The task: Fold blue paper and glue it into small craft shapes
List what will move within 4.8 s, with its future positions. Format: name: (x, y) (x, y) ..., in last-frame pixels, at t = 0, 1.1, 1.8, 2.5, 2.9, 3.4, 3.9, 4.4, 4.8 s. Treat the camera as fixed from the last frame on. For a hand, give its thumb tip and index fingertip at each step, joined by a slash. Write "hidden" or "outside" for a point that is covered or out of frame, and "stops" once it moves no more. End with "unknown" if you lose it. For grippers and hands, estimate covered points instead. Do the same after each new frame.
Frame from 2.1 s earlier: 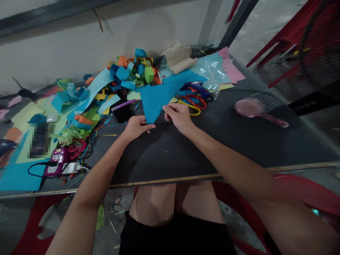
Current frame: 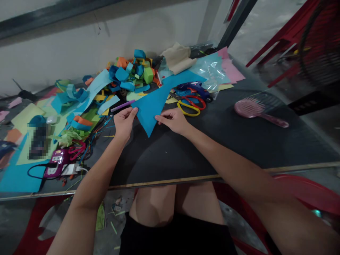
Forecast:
blue paper triangle: (150, 109) (155, 111) (149, 108) (155, 102) (155, 101) (156, 100) (155, 102) (153, 109) (152, 111)
left hand: (138, 108)/(138, 111) (157, 128)/(153, 132) (154, 125)/(151, 127) (156, 131)/(152, 131) (156, 129)/(154, 129) (156, 131)/(151, 132) (153, 122)/(151, 125) (148, 115)/(144, 121) (141, 110)/(141, 111)
right hand: (154, 117)/(160, 125) (164, 103)/(175, 117) (158, 110)/(163, 121) (159, 110)/(168, 119) (160, 109)/(169, 119) (159, 109)/(169, 118) (159, 110)/(168, 120) (155, 119)/(158, 122) (154, 119)/(159, 124)

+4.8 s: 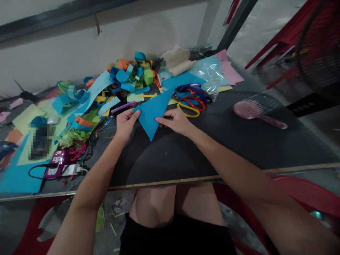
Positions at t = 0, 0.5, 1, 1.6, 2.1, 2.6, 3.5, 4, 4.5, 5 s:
blue paper triangle: (152, 113) (153, 114) (154, 116) (155, 121) (150, 114) (149, 113) (149, 108) (149, 108) (148, 107) (139, 99)
left hand: (142, 111)/(141, 112) (143, 112)/(142, 112) (144, 113)/(143, 113) (146, 116)/(145, 115) (142, 110)/(137, 118) (140, 110)/(136, 118) (151, 120)/(145, 123) (151, 121)/(144, 123) (151, 119)/(144, 123) (144, 112)/(137, 119)
right hand: (154, 120)/(159, 125) (156, 115)/(161, 121) (162, 108)/(166, 118) (177, 95)/(171, 108) (161, 114)/(155, 108) (155, 124)/(151, 126) (153, 132)/(151, 134) (152, 130)/(151, 133) (152, 130)/(150, 133) (152, 122)/(153, 125)

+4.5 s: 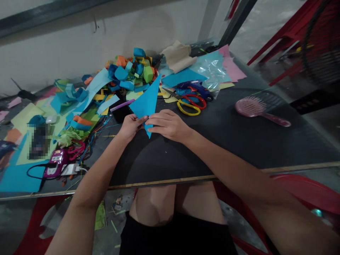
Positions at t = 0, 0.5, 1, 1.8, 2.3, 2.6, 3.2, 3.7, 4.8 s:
blue paper triangle: (147, 105) (138, 97) (140, 102) (137, 103) (137, 105) (137, 104) (138, 104) (140, 105) (145, 99)
left hand: (151, 118)/(143, 122) (144, 110)/(136, 118) (152, 119)/(145, 119) (152, 120)/(144, 115) (153, 121)/(146, 119) (153, 120)/(145, 119) (148, 116)/(139, 108) (148, 117)/(140, 112) (139, 108)/(136, 115)
right hand: (151, 128)/(149, 132) (152, 120)/(153, 124) (151, 130)/(155, 131) (151, 129)/(155, 131) (152, 131)/(156, 131) (151, 130)/(156, 131) (152, 130)/(160, 132) (152, 129)/(159, 133) (153, 130)/(157, 131)

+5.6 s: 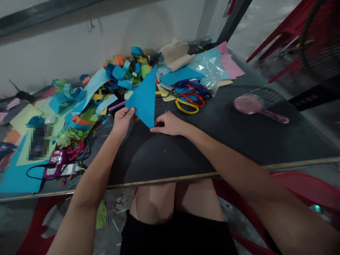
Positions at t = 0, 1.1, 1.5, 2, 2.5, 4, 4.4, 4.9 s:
blue paper triangle: (145, 100) (138, 102) (136, 100) (145, 96) (133, 96) (157, 101) (158, 104) (153, 111)
left hand: (136, 106)/(135, 113) (142, 113)/(137, 108) (142, 113)/(138, 107) (156, 122)/(153, 122) (153, 118)/(150, 120) (158, 127)/(155, 129) (154, 121)/(151, 129) (143, 111)/(133, 122)
right hand: (150, 131)/(156, 131) (149, 131)/(157, 132) (149, 127)/(158, 129) (150, 127)/(157, 130) (150, 123)/(153, 119) (172, 92)/(172, 94) (181, 85)/(178, 86) (152, 113)/(158, 118)

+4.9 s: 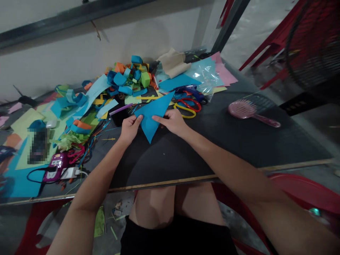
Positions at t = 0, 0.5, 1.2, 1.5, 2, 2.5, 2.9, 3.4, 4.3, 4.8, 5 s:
blue paper triangle: (152, 115) (151, 115) (150, 124) (147, 118) (149, 115) (154, 111) stops
left hand: (144, 115)/(133, 126) (142, 114)/(137, 124) (139, 115)/(140, 112) (134, 108)/(143, 111) (146, 121)/(145, 115) (145, 117)/(142, 116) (143, 115)/(140, 117) (143, 114)/(142, 118) (142, 114)/(140, 117) (139, 113)/(138, 115) (139, 113)/(137, 115)
right hand: (152, 117)/(157, 122) (149, 123)/(154, 127) (157, 118)/(150, 117) (159, 118)/(150, 117) (152, 118)/(150, 109) (154, 116)/(156, 112) (154, 115)/(156, 112) (153, 117)/(157, 114) (160, 107)/(162, 113) (163, 104)/(164, 113) (164, 104)/(163, 105)

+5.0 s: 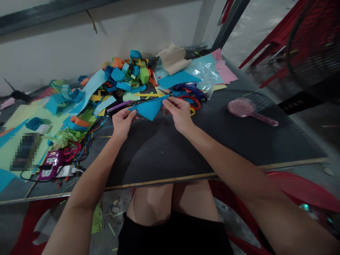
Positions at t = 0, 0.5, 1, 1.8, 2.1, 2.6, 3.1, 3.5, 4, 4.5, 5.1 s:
blue paper triangle: (150, 109) (150, 108) (150, 108) (150, 110) (149, 110) (149, 108) (148, 106) (148, 106) (147, 104) (140, 117) (141, 118)
left hand: (137, 110)/(135, 112) (136, 109)/(135, 112) (138, 110)/(135, 111) (137, 109)/(134, 113) (138, 110)/(134, 114) (137, 109)/(133, 115) (136, 109)/(132, 114) (135, 109)/(132, 115) (140, 114)/(136, 114) (145, 116)/(143, 117) (148, 116)/(146, 118)
right hand: (163, 101)/(162, 102) (163, 100)/(163, 102) (165, 98)/(164, 99) (153, 111)/(155, 114) (147, 119)/(153, 126) (146, 122)/(149, 125) (147, 120)/(151, 124) (147, 119)/(152, 125) (151, 110)/(154, 117) (150, 115)/(151, 117) (151, 119)/(149, 114)

